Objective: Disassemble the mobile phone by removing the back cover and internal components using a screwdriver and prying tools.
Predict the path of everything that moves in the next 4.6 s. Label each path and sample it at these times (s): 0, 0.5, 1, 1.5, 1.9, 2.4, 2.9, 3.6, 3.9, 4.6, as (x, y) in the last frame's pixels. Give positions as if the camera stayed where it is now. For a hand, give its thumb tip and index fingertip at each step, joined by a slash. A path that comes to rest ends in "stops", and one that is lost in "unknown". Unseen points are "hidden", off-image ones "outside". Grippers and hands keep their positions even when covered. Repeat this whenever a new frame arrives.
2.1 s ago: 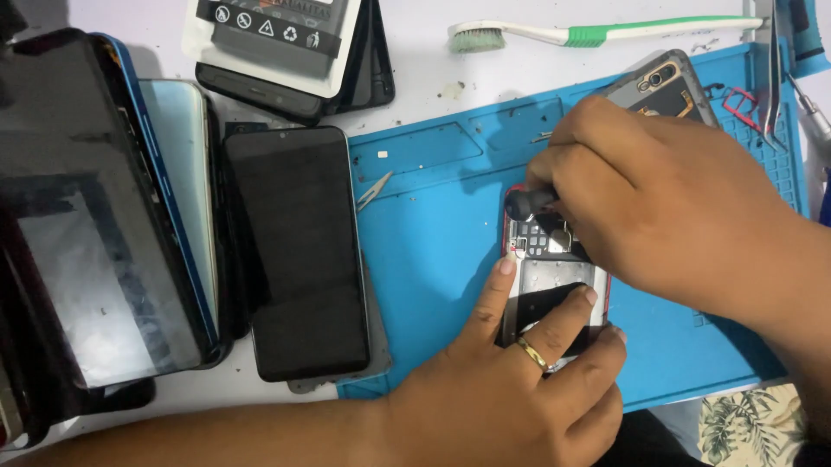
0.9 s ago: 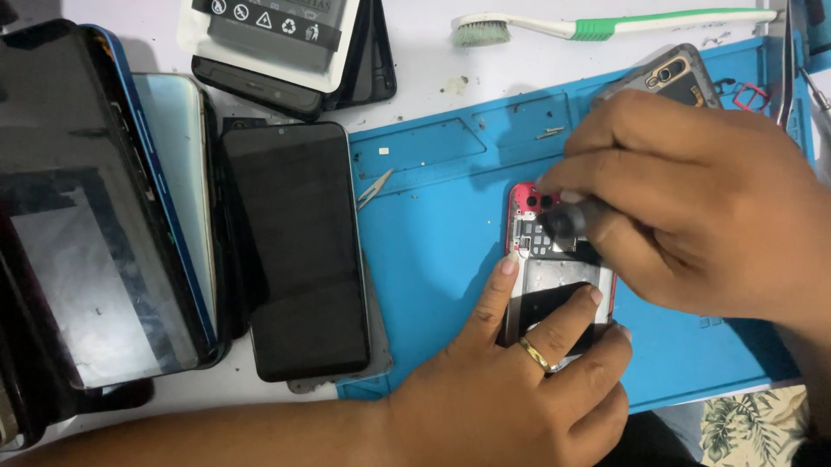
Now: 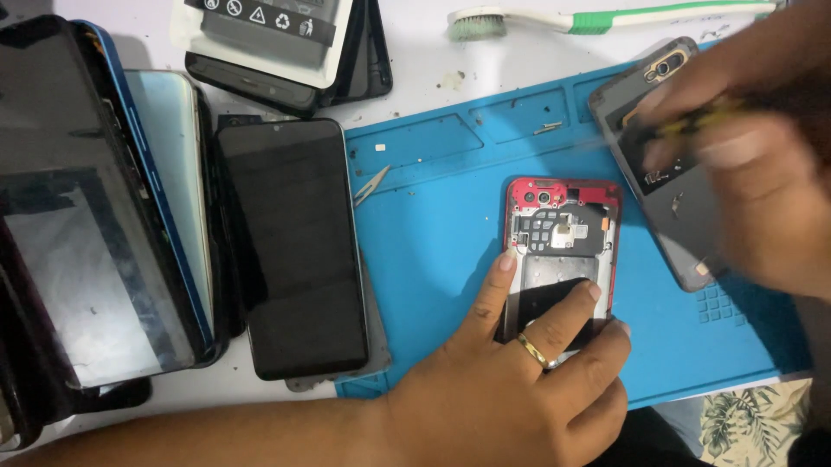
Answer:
black and yellow screwdriver: (708, 119) (683, 147) (687, 152) (654, 200) (633, 209) (634, 200) (651, 185) (634, 194) outside (700, 161)
right hand: (715, 110)/(661, 95) (645, 171)/(604, 129) (657, 210)/(603, 156) (627, 228)/(598, 165) (623, 253)/(672, 205) (619, 240)/(665, 219) (625, 219)/(606, 137) (611, 246)/(659, 171) (669, 191)/(693, 124) (685, 171)/(694, 163)

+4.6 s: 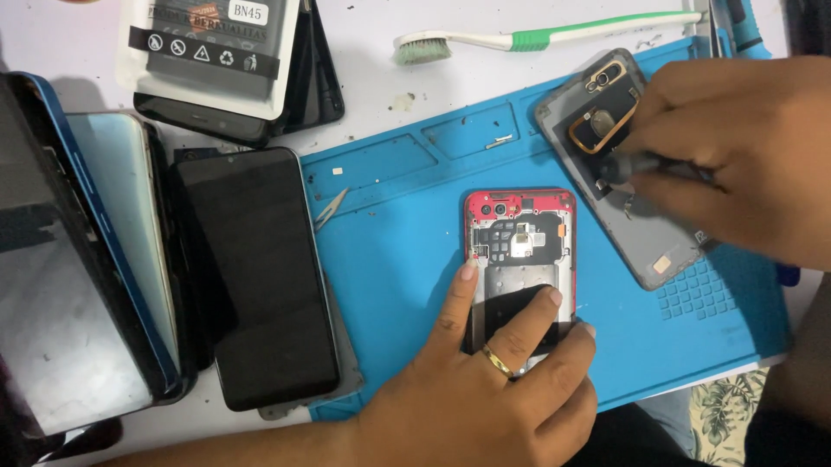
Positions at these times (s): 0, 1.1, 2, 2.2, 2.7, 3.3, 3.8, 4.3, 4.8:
red phone body without back cover: (521, 279) (519, 280) (515, 276) (515, 276) (512, 279) (514, 278) (515, 275) (502, 302) (518, 319)
black and yellow screwdriver: (645, 163) (627, 175) (513, 238) (502, 244) (505, 279) (522, 256) (501, 205) (467, 221) (629, 212)
left hand: (581, 397)/(575, 385) (578, 407)/(573, 386) (562, 385)/(565, 368) (562, 387)/(565, 372) (564, 388)/(564, 376) (559, 384)/(560, 377) (573, 407)/(570, 377) (531, 375)/(542, 360) (489, 338)/(532, 312)
right hand: (633, 174)/(641, 165) (593, 198)/(603, 156) (533, 198)/(490, 205) (537, 198)/(481, 202) (505, 249)/(475, 209) (533, 218)/(480, 202) (529, 171)/(474, 169) (499, 182)/(460, 185) (602, 246)/(610, 231)

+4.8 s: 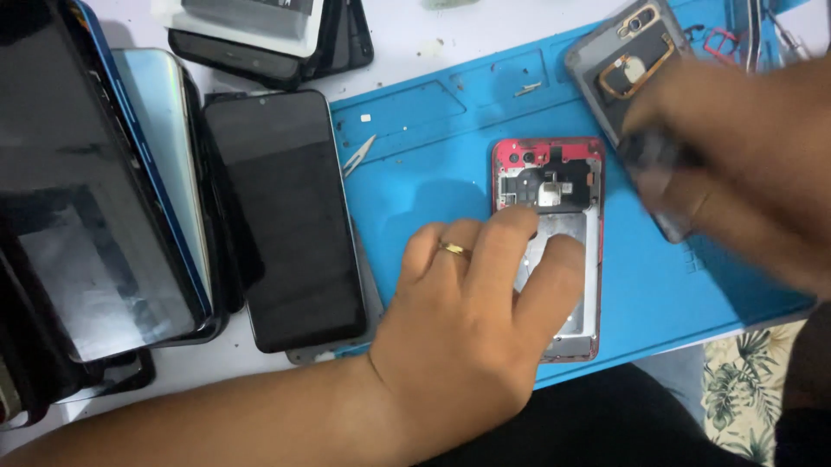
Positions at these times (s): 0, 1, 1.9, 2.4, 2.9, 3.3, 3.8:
red phone body without back cover: (547, 246) (537, 226) (546, 260) (529, 267) (521, 267) (518, 247) (522, 250)
black and yellow screwdriver: (660, 149) (719, 8) (679, 76) (650, 93) (633, 114) (608, 126) (558, 183)
left hand: (516, 266)/(560, 241) (536, 314)/(572, 203) (543, 314)/(605, 234) (547, 329)/(564, 197) (520, 353)/(574, 256) (563, 324)/(550, 220) (574, 319)/(547, 219)
right hand: (629, 185)/(637, 173) (671, 46)/(671, 119) (650, 106)/(654, 76) (625, 130)/(634, 92) (621, 146)/(625, 110) (611, 161)/(614, 114) (572, 193)/(576, 174)

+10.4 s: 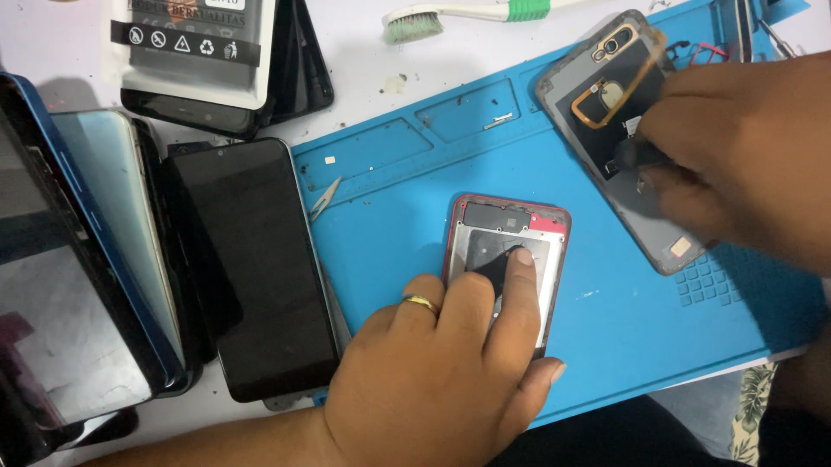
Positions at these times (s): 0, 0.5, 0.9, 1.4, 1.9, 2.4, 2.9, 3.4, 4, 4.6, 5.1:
black and yellow screwdriver: (639, 153) (578, 236) (565, 253) (583, 217) (579, 220) (573, 223) (571, 224) (569, 221) (575, 214) (578, 215) (581, 219)
right hand: (661, 167)/(697, 159) (602, 232)/(587, 223) (587, 261)/(575, 229) (587, 232)/(584, 206) (580, 234)/(592, 208) (578, 240)/(585, 219) (577, 246)/(573, 216) (576, 248)/(581, 214) (569, 244)/(577, 216) (577, 243)/(574, 218) (588, 242)/(567, 212)

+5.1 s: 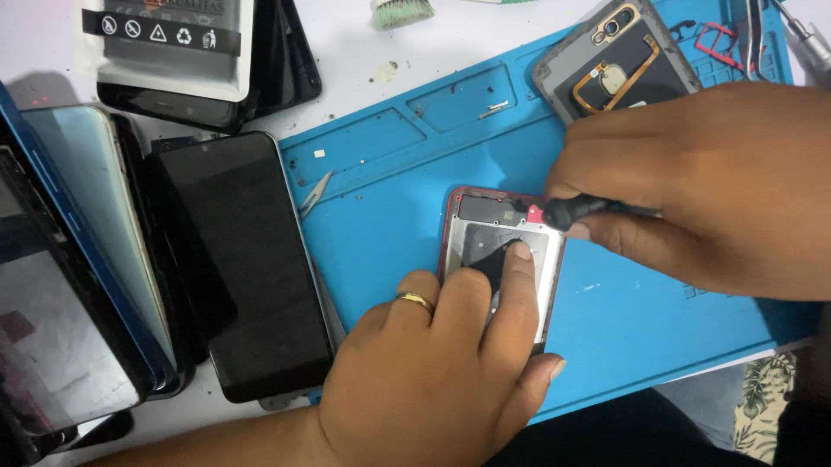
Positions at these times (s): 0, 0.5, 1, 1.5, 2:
black and yellow screwdriver: (580, 209) (706, 150) (686, 136) (678, 140) (699, 149)
right hand: (587, 232)/(565, 202) (724, 140)/(673, 135) (690, 145)/(653, 157) (648, 161)/(626, 155) (666, 189)/(670, 96)

